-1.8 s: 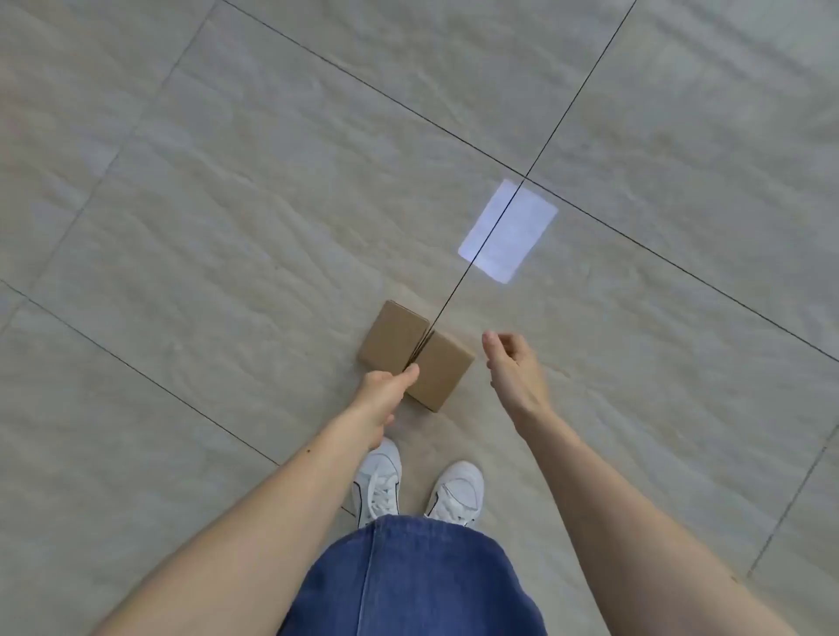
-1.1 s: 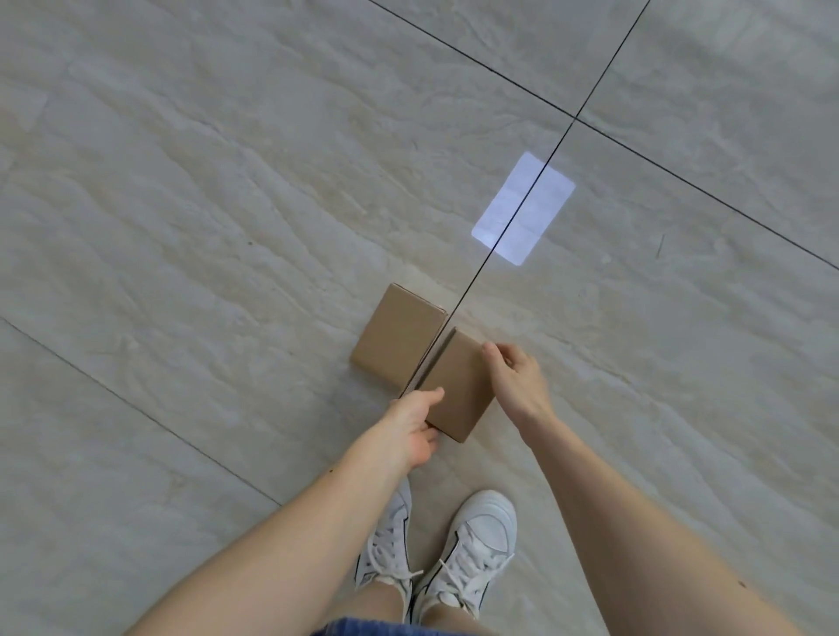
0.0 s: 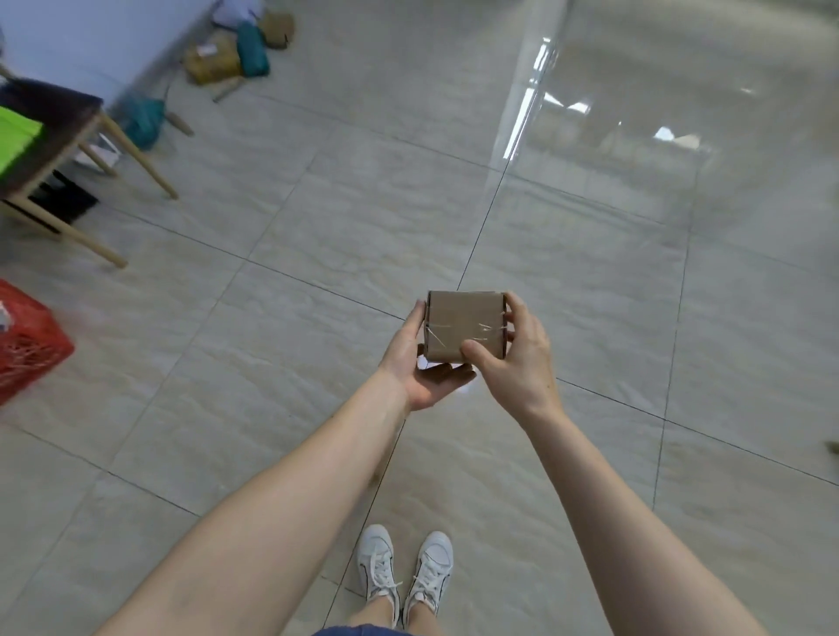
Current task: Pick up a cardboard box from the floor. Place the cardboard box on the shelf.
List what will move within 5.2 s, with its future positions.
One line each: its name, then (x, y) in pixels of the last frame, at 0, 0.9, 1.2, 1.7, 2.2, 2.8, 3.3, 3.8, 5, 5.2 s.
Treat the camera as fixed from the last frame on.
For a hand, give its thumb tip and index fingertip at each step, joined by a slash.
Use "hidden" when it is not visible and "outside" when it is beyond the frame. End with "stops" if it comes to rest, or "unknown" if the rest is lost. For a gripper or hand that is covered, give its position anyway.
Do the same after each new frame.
small cardboard box with white shipping label: (465, 325) (563, 239) (566, 249) (574, 193) (601, 187) (635, 144) (745, 55) outside outside outside
left hand: (435, 293)/(463, 340) (562, 254)/(530, 228) (525, 193)/(502, 192) (530, 182)/(484, 206) (549, 164)/(538, 172) (594, 129)/(564, 130) (697, 37)/(675, 48) outside outside outside
right hand: (464, 346)/(499, 295) (580, 234)/(632, 216) (608, 253)/(637, 203) (636, 190)/(662, 215) (717, 118)/(714, 157) (687, 122)/(689, 148) (789, 45)/(791, 64) outside outside outside

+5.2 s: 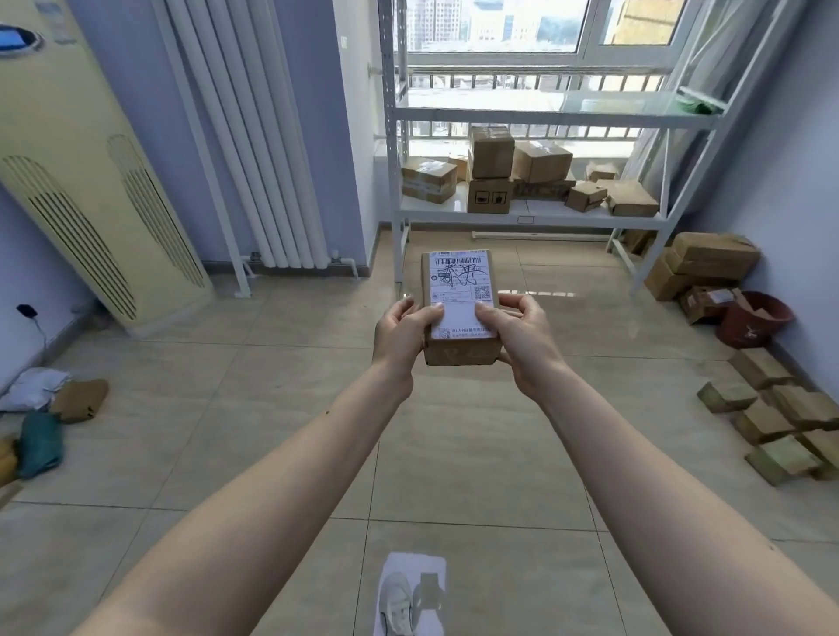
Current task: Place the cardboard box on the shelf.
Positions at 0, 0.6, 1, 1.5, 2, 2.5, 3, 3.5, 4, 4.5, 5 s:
small cardboard box with white shipping label: (460, 307) (449, 203) (461, 157) (454, 123) (453, 103) (447, 92) stops
left hand: (443, 308)/(413, 300) (434, 197)/(421, 201) (451, 151)/(440, 156) (445, 115)/(446, 117) (446, 96)/(448, 96) (441, 87)/(442, 91) (438, 85)/(440, 89) (440, 81)/(434, 93) (442, 97)/(439, 93) stops
right hand: (474, 306)/(489, 299) (457, 196)/(467, 195) (469, 148)/(477, 151) (460, 116)/(467, 120) (458, 96)/(464, 100) (452, 86)/(456, 87) (448, 85)/(452, 88) (449, 82)/(454, 93) (446, 95)/(453, 89) stops

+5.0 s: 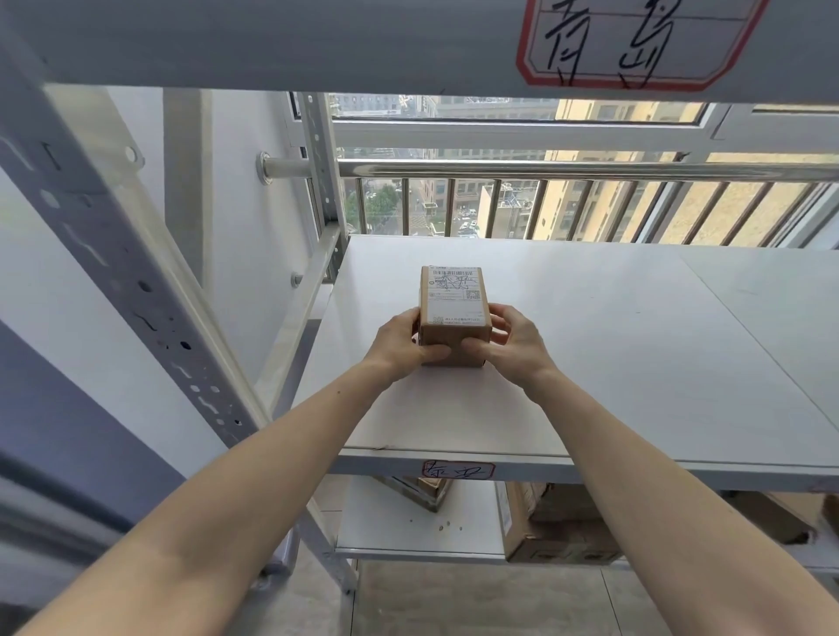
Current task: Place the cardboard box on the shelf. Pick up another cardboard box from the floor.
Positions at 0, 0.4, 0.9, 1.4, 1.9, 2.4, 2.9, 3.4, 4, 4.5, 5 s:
left hand: (449, 354)/(439, 321) (454, 356)/(432, 333) (422, 308)/(399, 302) (361, 347)/(349, 337) (196, 615)/(193, 602) outside unknown
right hand: (464, 347)/(481, 309) (463, 341)/(499, 306) (483, 306)/(493, 298) (412, 350)/(410, 340) (255, 586)/(243, 574) outside unknown

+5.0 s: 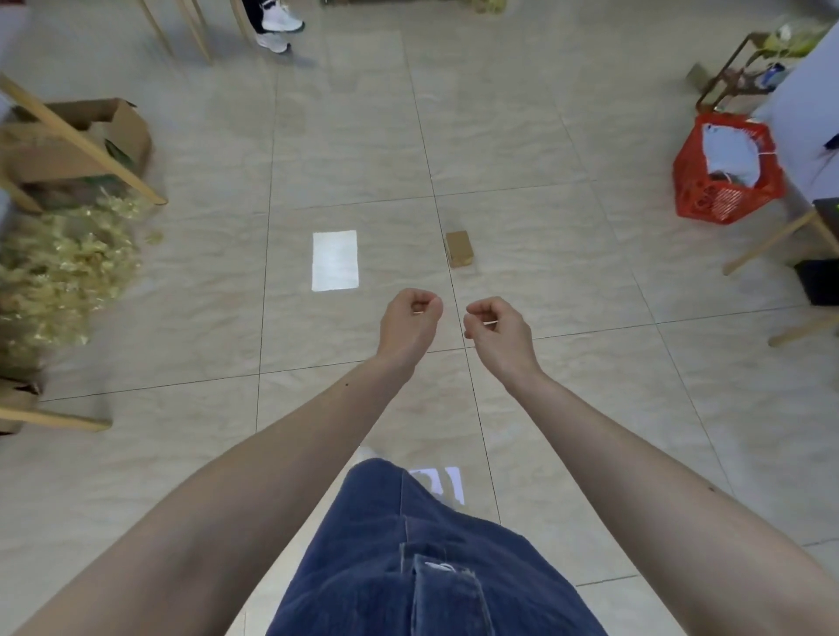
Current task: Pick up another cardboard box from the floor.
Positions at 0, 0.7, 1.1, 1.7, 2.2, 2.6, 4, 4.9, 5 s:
small taped cardboard box with white shipping label: (459, 248) (459, 248) (459, 248) (459, 248) (459, 248) (459, 248) (459, 248) (460, 239) (461, 230)
left hand: (435, 302)/(437, 302) (415, 131)/(417, 139) (424, 70)/(426, 75) (456, 16)/(457, 23) (516, 26)/(516, 32) (541, 37)/(541, 41) (467, 227)/(479, 239) (467, 242)/(471, 249) (467, 234)/(473, 240)
right hand: (470, 317)/(467, 310) (436, 149)/(435, 147) (444, 86)/(443, 83) (459, 48)/(461, 48) (499, 50)/(503, 53) (516, 55)/(520, 59) (453, 228)/(444, 237) (456, 241)/(452, 249) (456, 233)/(453, 241)

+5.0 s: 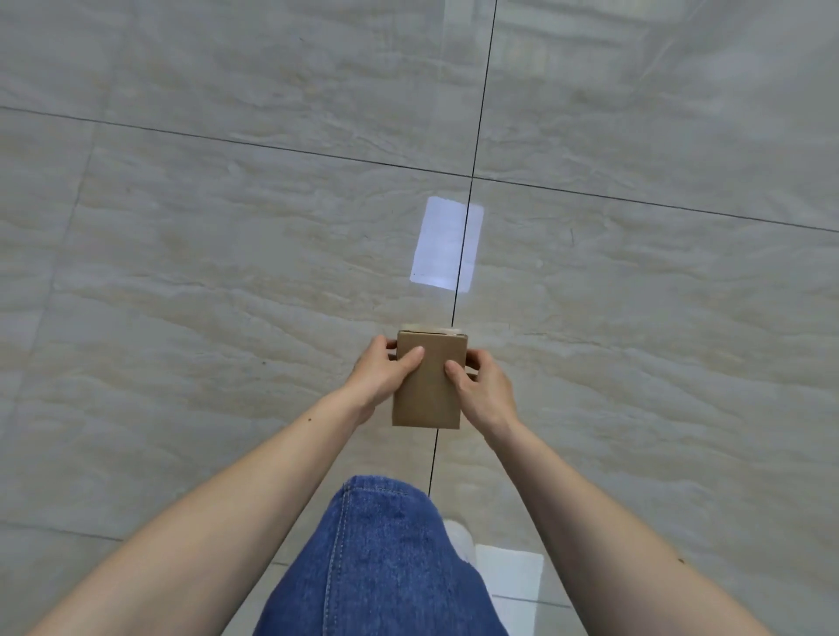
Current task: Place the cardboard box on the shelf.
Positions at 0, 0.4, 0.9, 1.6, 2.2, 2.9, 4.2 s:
small taped cardboard box with white shipping label: (429, 378) (457, 363) hidden hidden hidden hidden hidden
left hand: (420, 348)/(401, 347) (441, 227)/(419, 300) unknown
right hand: (450, 361)/(457, 355) (504, 355)/(522, 305) unknown

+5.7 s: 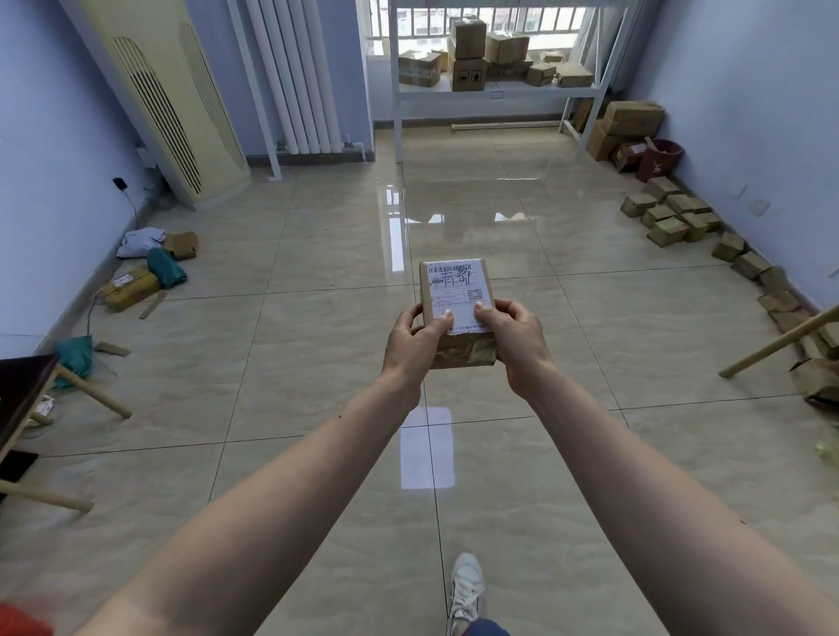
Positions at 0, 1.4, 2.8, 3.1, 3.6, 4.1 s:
small taped cardboard box with white shipping label: (459, 312) (432, 109) (433, 28) (434, 15) outside outside
left hand: (449, 310)/(435, 300) (428, 105)/(427, 102) (431, 26)/(431, 27) (432, 13)/(432, 15) outside outside
right hand: (474, 307)/(478, 305) (443, 105)/(441, 106) (440, 25)/(444, 27) (441, 12)/(445, 13) outside outside

